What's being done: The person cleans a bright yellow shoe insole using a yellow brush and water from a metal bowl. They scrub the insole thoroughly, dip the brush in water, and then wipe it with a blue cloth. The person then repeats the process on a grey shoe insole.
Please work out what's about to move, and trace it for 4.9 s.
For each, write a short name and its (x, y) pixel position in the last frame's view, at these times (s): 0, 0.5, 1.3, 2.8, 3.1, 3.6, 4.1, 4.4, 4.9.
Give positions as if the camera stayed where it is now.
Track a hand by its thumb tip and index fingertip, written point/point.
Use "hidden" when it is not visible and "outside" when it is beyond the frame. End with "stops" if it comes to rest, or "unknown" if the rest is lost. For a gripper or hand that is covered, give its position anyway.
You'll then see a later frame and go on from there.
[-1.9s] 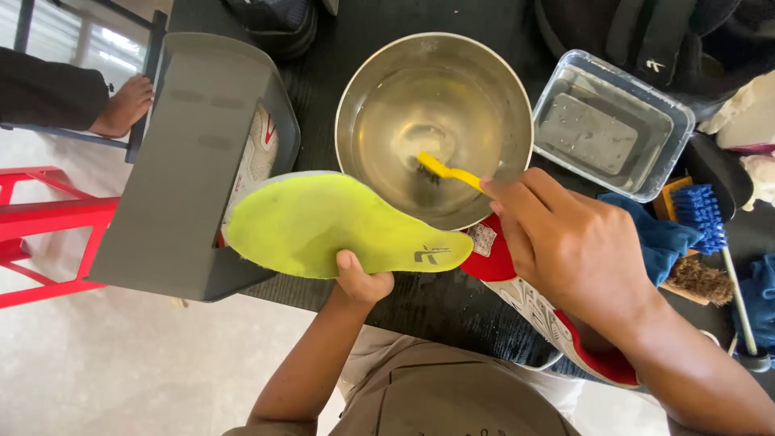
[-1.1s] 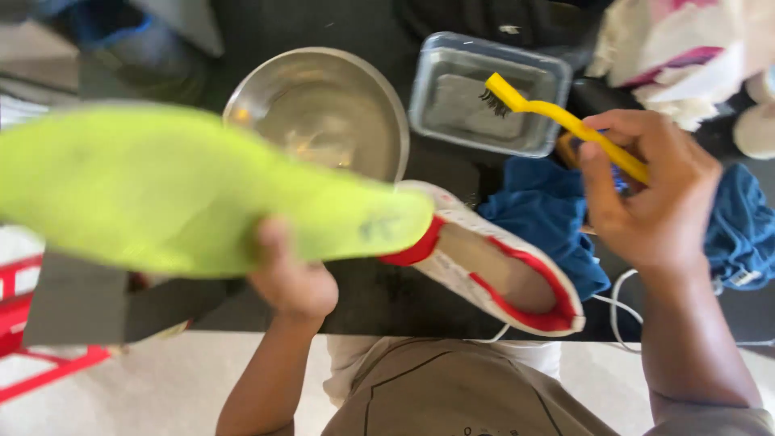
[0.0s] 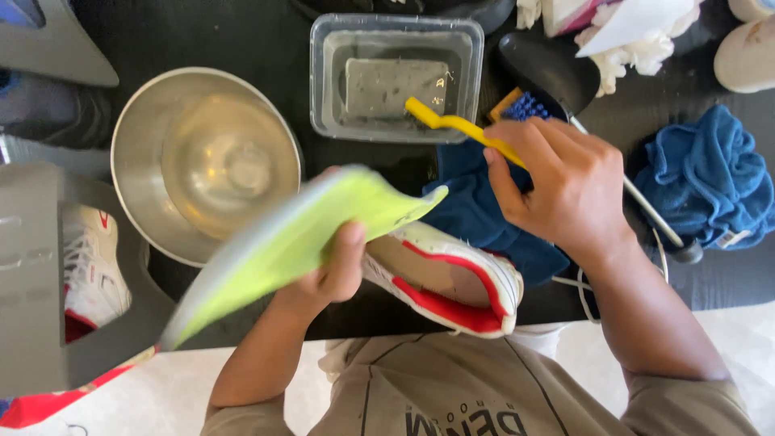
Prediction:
bright yellow shoe insole: (303, 240) (263, 315) (290, 298) (343, 288) (325, 295) (318, 288) (326, 282) (321, 289) (319, 287)
yellow brush with black bristles: (475, 132) (461, 154) hidden hidden (434, 141) (446, 156) (430, 223) (405, 294) (370, 283)
white sneaker with red tongue and lining: (430, 274) (430, 274) (478, 234) (143, 28) (143, 28) hidden hidden hidden hidden
left hand: (355, 229)/(332, 179) (287, 319)/(243, 305) (314, 316)/(286, 289) (317, 308)/(327, 276) (318, 309)/(261, 271) (291, 314)/(267, 292) (312, 300)/(298, 287) (333, 309)/(291, 300) (343, 304)/(302, 265)
right hand: (488, 144)/(493, 138) (494, 214)/(529, 161) (500, 343)/(598, 309) (235, 62)/outside (504, 162)/(509, 149) (482, 179)/(470, 150) (461, 228)/(459, 206) (441, 298)/(422, 271) (424, 275)/(377, 280)

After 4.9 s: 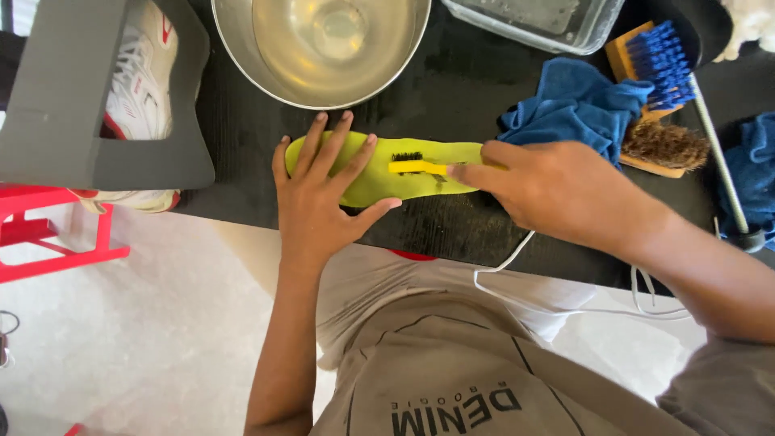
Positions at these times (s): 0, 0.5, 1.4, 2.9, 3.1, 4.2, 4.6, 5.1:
yellow brush with black bristles: (451, 171) (478, 178) (486, 176) (504, 173) (495, 174) (485, 183) (518, 154) (445, 165)
right hand: (504, 181)/(456, 172) (533, 186)/(490, 178) (530, 192)/(500, 181) (563, 183)/(512, 182) (550, 187)/(510, 181) (571, 189)/(489, 187) (580, 164)/(534, 153) (486, 175)/(452, 169)

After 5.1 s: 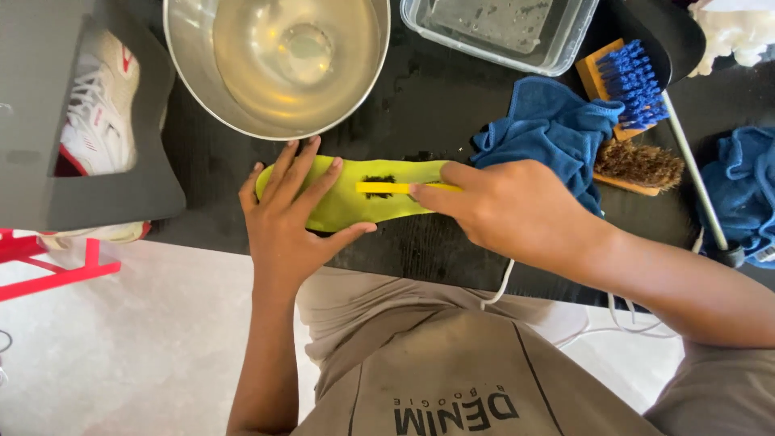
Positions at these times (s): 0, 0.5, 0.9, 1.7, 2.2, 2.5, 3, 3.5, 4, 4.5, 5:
yellow brush with black bristles: (414, 189) (454, 196) (423, 188) (434, 173) (418, 178) (419, 192) (403, 209) (412, 182) (406, 173) (418, 169) (495, 118)
left hand: (379, 222)/(342, 163) (380, 222)/(343, 166) (379, 221)/(343, 164) (374, 223)/(337, 166) (374, 216)/(340, 168) (372, 217)/(336, 167) (367, 220)/(326, 162) (368, 221)/(326, 160) (370, 227)/(306, 149) (370, 227)/(311, 152) (371, 224)/(317, 165)
right hand: (457, 198)/(421, 193) (500, 211)/(453, 202) (467, 198)/(424, 191) (486, 174)/(438, 183) (468, 191)/(421, 186) (463, 200)/(420, 192) (440, 219)/(405, 213) (457, 189)/(413, 184) (469, 188)/(406, 175) (444, 172)/(420, 170) (503, 120)/(503, 115)

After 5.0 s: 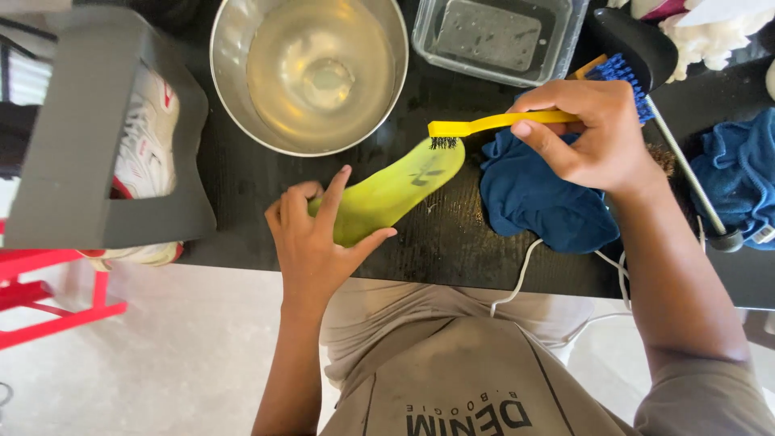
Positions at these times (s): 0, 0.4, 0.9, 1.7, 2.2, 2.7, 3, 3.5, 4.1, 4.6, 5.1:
bright yellow shoe insole: (385, 196) (435, 185) (462, 184) (454, 200) (451, 218) (420, 217) (403, 205) (408, 209) stops
yellow brush with black bristles: (506, 119) (571, 58) (560, 54) (576, 36) (541, 53) (434, 194) (381, 197) (399, 217) (397, 204) (413, 201) (387, 185)
left hand: (395, 227)/(345, 173) (424, 217)/(416, 222) (438, 156)/(464, 151) (425, 191)/(480, 172) (421, 246)/(431, 181) (372, 201)/(347, 165) (375, 208)/(341, 161) (385, 218)/(345, 161) (383, 213)/(336, 157) stops
right hand: (514, 119)/(513, 116) (600, 77)/(613, 61) (582, 62)/(580, 52) (598, 54)/(599, 46) (588, 78)/(569, 61) (478, 195)/(442, 195) (438, 211)/(386, 200) (472, 239)/(408, 220) (469, 224)/(403, 211) (475, 220)/(418, 206) (446, 193)/(392, 190)

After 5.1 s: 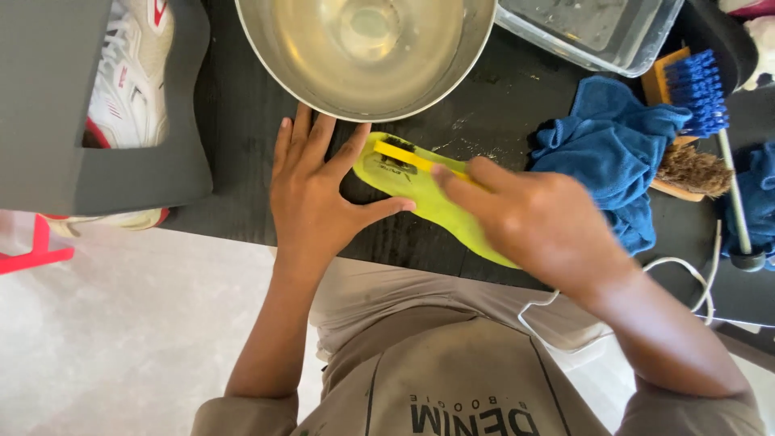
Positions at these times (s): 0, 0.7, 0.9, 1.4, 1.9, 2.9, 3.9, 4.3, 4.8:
bright yellow shoe insole: (446, 196) (446, 204) (455, 213) (445, 229) (450, 246) (450, 243) (449, 238) (416, 157) (437, 170)
yellow brush with black bristles: (432, 167) (434, 160) (448, 158) (428, 164) (429, 183) (454, 175) (567, 134) (528, 174) (513, 174)
left hand: (415, 201)/(367, 124) (367, 170)/(366, 122) (369, 172)/(359, 136) (366, 172)/(365, 148) (398, 210)/(363, 144) (396, 202)/(388, 148) (407, 236)/(427, 185) (393, 207)/(360, 149) (420, 231)/(387, 164)
right hand: (500, 186)/(440, 174) (514, 190)/(443, 164) (503, 201)/(452, 161) (499, 189)/(434, 163) (492, 219)/(434, 186) (532, 209)/(461, 176) (643, 133)/(597, 131) (560, 177)/(547, 177) (507, 182)/(523, 181)

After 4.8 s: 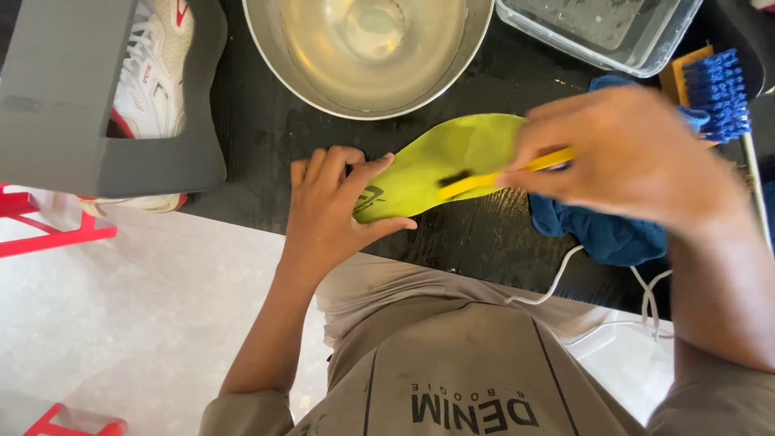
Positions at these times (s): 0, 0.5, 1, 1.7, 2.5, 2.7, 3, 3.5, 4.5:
yellow brush with black bristles: (506, 174) (455, 214) (519, 156) (492, 137) (496, 171) (507, 154) (491, 161) (446, 166) (528, 154)
left hand: (417, 226)/(387, 159) (418, 255)/(389, 158) (394, 194)/(389, 165) (416, 224)/(384, 164) (393, 184)/(389, 169) (391, 183)/(390, 166) (378, 179)/(389, 169) (361, 180)/(385, 164) (422, 218)/(386, 162)
right hand: (500, 181)/(517, 181) (444, 217)/(470, 217) (509, 158)/(540, 162) (477, 133)/(539, 136) (479, 177)/(515, 183) (498, 159)/(546, 159) (482, 162)/(493, 171) (443, 172)/(462, 178) (515, 155)/(532, 163)

